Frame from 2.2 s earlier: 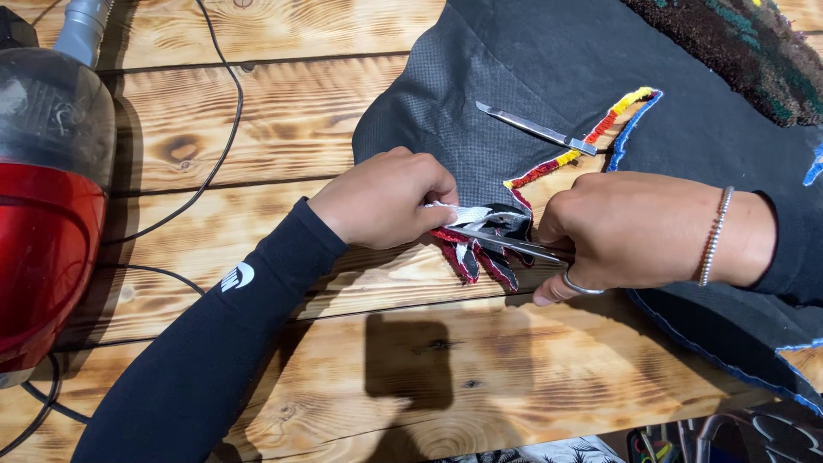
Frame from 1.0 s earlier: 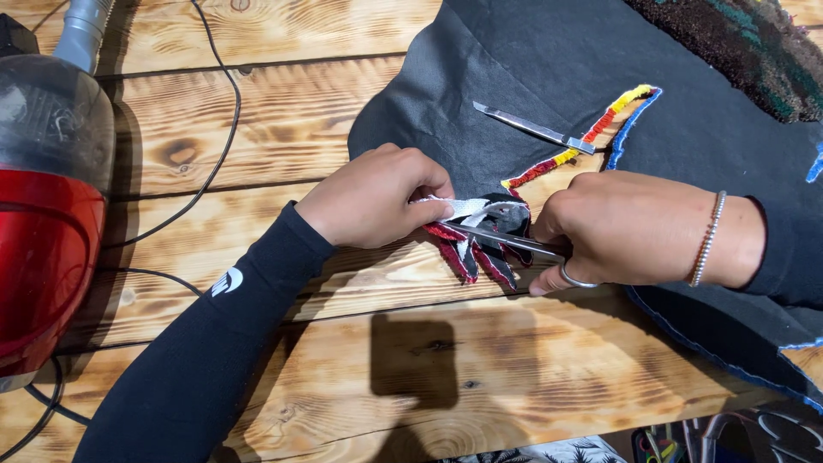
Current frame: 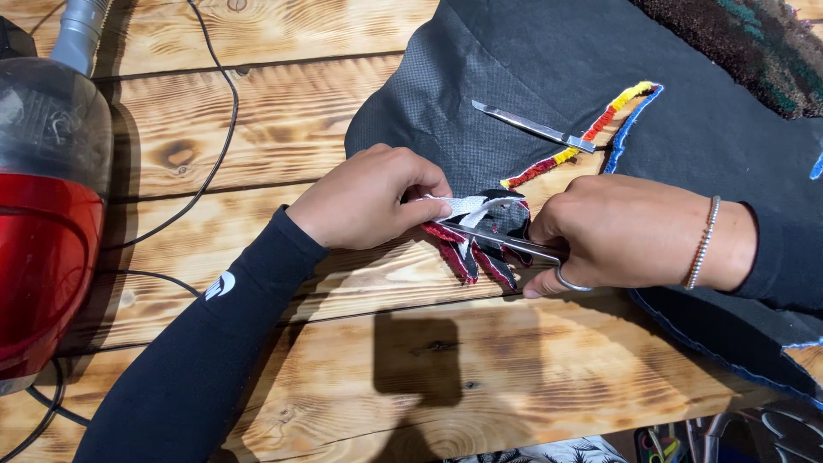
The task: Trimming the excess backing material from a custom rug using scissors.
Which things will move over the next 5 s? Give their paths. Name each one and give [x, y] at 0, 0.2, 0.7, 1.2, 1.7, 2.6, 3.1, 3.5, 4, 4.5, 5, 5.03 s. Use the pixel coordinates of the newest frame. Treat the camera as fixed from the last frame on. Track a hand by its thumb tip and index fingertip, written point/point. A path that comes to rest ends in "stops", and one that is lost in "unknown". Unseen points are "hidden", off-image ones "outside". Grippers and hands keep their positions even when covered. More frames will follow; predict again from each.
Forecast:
metal scissors: [514, 243] [512, 244] [510, 245] [505, 239] [506, 246] stops
right hand: [526, 300]/[546, 265] [523, 300]/[543, 265] [518, 302]/[545, 269] [514, 291]/[537, 259] [513, 299]/[537, 268] [506, 309]/[533, 277] [504, 308]/[534, 276] [507, 312]/[538, 278] [509, 312]/[550, 278] [508, 312]/[558, 278] [509, 302]/[525, 270] [507, 303]/[525, 271]

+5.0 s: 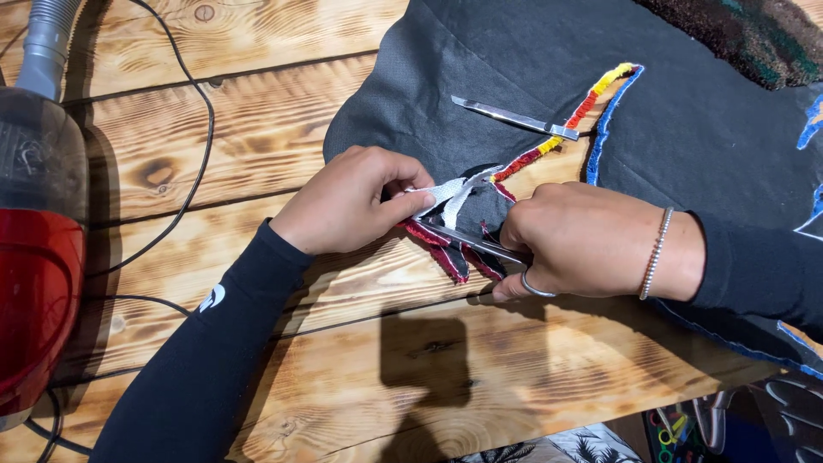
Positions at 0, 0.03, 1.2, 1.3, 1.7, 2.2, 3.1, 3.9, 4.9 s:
metal scissors: [489, 248] [489, 248] [485, 264] [485, 265] [484, 268] [489, 268] [488, 253] [491, 240] [499, 242]
white strip of excess backing: [450, 190] [450, 190] [415, 211] [415, 210] [416, 207] [422, 222] [429, 200] [447, 190] [455, 187]
left hand: [434, 197]/[428, 196] [434, 198]/[428, 197] [400, 230]/[402, 231] [401, 230]/[403, 229] [402, 229]/[404, 227] [398, 250]/[400, 226] [398, 218]/[401, 215] [427, 181]/[425, 183] [431, 182]/[433, 188]
right hand: [497, 301]/[513, 267] [495, 302]/[513, 267] [507, 301]/[521, 276] [502, 304]/[521, 282] [502, 304]/[529, 286] [510, 307]/[531, 283] [489, 306]/[535, 273] [493, 304]/[547, 268] [496, 303]/[549, 284]

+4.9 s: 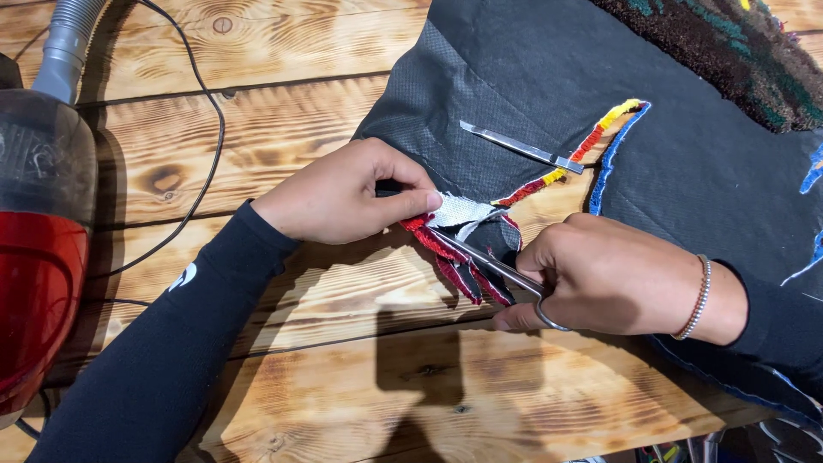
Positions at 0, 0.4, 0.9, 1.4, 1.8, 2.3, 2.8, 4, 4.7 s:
metal scissors: [499, 268] [493, 273] [496, 275] [495, 274] [492, 270] [494, 274] [487, 271] [475, 268] [476, 267]
white strip of excess backing: [458, 211] [450, 213] [450, 212] [455, 211] [455, 215] [458, 216] [459, 218] [448, 217] [433, 212]
left hand: [435, 205]/[436, 211] [428, 209]/[427, 214] [424, 209]/[427, 218] [431, 208]/[430, 217] [434, 208]/[431, 214] [435, 208]/[434, 214] [439, 207]/[435, 212] [419, 213]/[422, 221] [405, 210]/[413, 223]
right hand: [494, 329]/[547, 312] [486, 323]/[534, 311] [484, 339]/[530, 318] [486, 332]/[539, 317] [483, 328]/[541, 302] [478, 337]/[553, 315] [479, 330]/[541, 297] [480, 327]/[515, 289] [477, 330]/[524, 281]

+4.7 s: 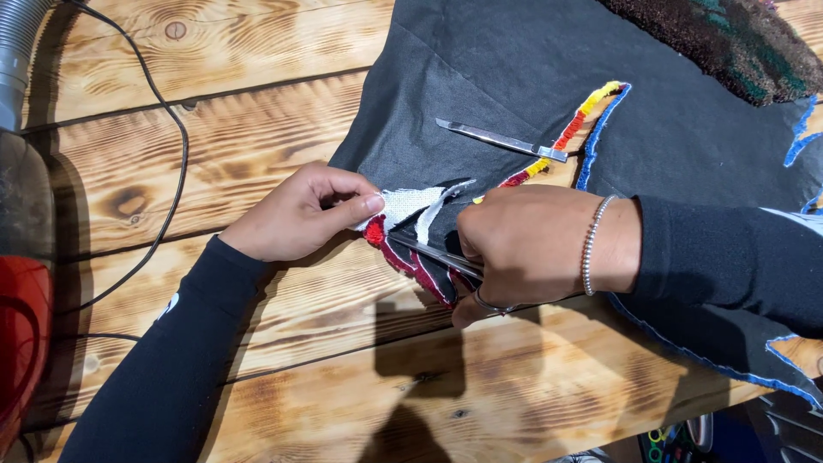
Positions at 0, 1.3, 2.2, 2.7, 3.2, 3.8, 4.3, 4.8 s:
metal scissors: [454, 261] [459, 255] [456, 230] [446, 225] [429, 208] [428, 208] [425, 204] [426, 197]
black-backed rug with colorful edges: [585, 141] [591, 136] [577, 126] [567, 122] [558, 122] [551, 120] stops
white strip of excess backing: [409, 206] [381, 206] [328, 223] [322, 224] [324, 227] [315, 224] [313, 225] [308, 225]
left hand: [380, 206]/[390, 218] [357, 239]/[362, 240] [365, 237]/[361, 243] [361, 240]/[359, 235] [363, 244]/[353, 240] [360, 243]/[356, 240] [359, 242]/[354, 241] [354, 245]/[352, 240]
right hand: [458, 327]/[504, 272] [486, 306]/[509, 256] [505, 238]/[497, 213] [492, 229]/[485, 207] [472, 187]/[475, 182] [477, 185]/[475, 178] [468, 180]/[459, 174] [480, 183]/[469, 164]

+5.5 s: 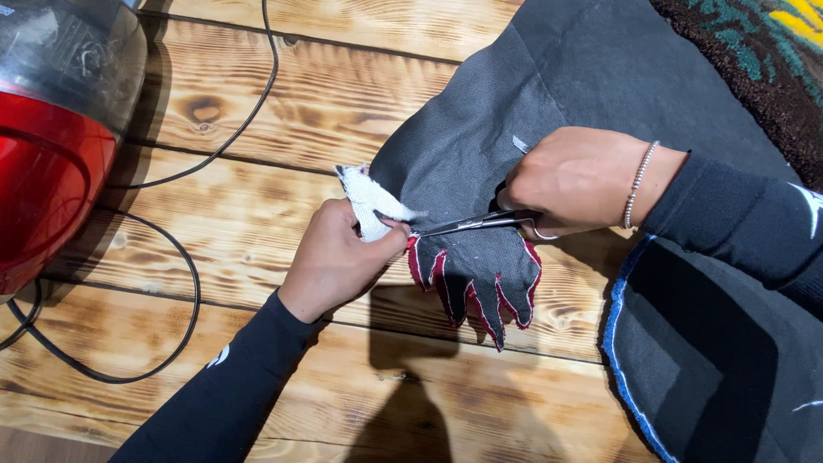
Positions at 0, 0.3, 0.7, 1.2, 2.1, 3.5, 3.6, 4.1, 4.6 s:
white strip of excess backing: [369, 202] [373, 191] [380, 214] [386, 237] [383, 235] [371, 241] stops
left hand: [403, 231]/[402, 230] [405, 222]/[377, 135] [405, 243]/[395, 245] stops
right hand: [532, 228]/[533, 208] [530, 228]/[531, 210] [539, 236]/[543, 214] [530, 228]/[537, 214] [518, 231]/[523, 216] [517, 236]/[518, 221] [521, 241]/[520, 227] [524, 237]/[526, 229] [520, 232]/[519, 218]

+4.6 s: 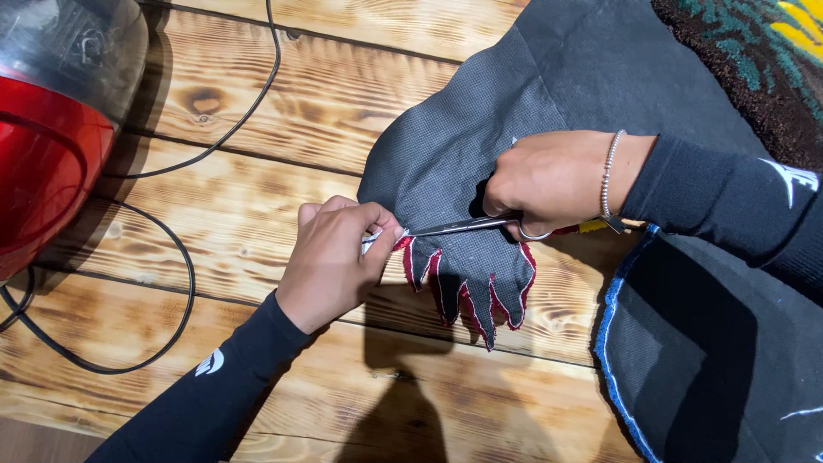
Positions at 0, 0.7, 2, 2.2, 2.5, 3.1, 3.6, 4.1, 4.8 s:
metal scissors: [476, 224] [478, 222] [475, 211] [473, 208] [471, 207] [475, 208] [476, 206] [471, 209] [479, 211]
right hand: [518, 235]/[517, 221] [522, 240]/[525, 229] [523, 214]/[513, 201] [523, 203]/[514, 191] [517, 203]/[506, 190] [517, 219]/[523, 194] [519, 214]/[524, 196] [520, 211]/[512, 195] [521, 225]/[525, 206]

